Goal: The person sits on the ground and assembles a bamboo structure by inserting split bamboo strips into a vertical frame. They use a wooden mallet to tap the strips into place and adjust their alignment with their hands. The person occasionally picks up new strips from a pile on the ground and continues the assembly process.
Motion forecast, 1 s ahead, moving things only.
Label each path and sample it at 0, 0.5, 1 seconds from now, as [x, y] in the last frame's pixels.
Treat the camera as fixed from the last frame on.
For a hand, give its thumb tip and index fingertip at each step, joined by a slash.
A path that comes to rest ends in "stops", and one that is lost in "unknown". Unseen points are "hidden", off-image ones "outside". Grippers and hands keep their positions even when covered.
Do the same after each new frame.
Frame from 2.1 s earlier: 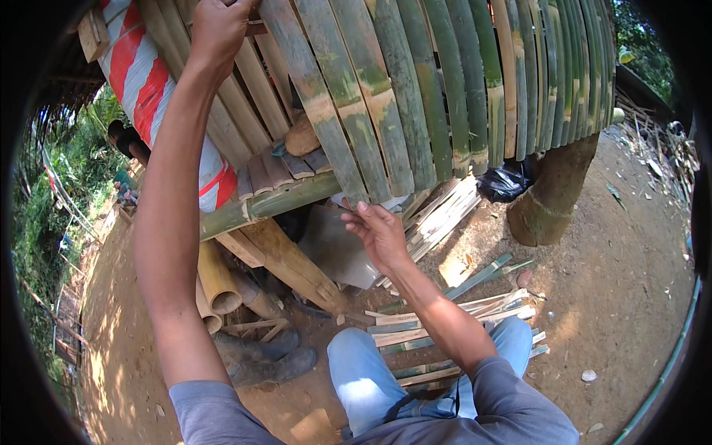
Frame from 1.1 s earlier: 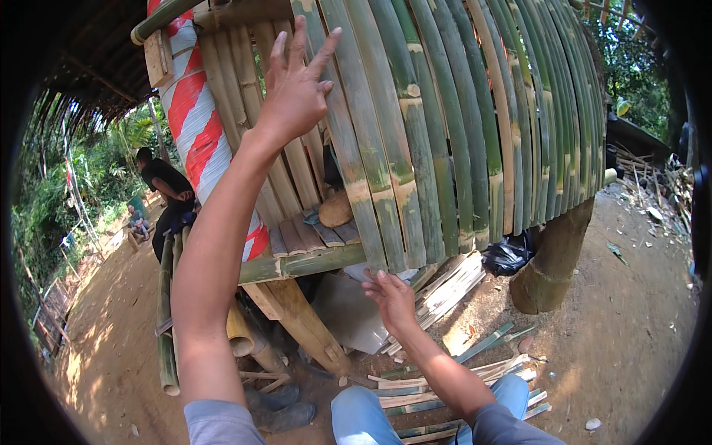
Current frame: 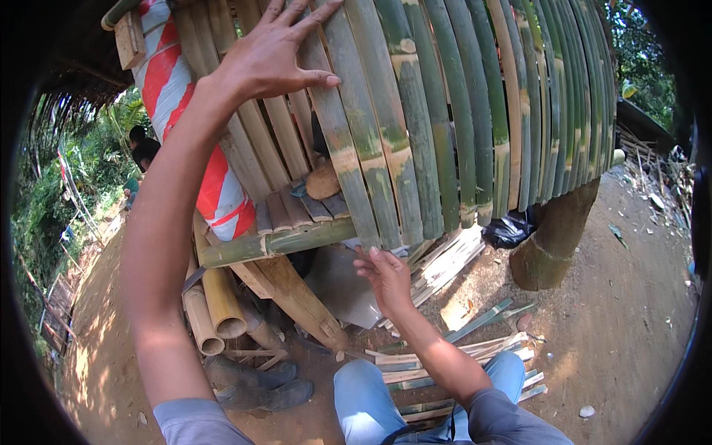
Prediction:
split green bamboo slat: [335, 129] [338, 149] [340, 151]
left hand: [323, 82]/outside [321, 85]/outside [333, 105]/[322, 76]

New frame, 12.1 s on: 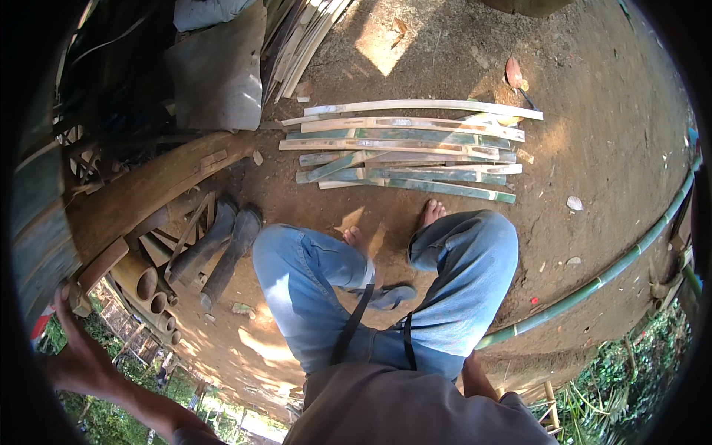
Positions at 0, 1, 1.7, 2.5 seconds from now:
right hand: [462, 198]/[470, 188] [427, 204]/[433, 197] [435, 206]/[435, 198] [472, 241]/[473, 238]

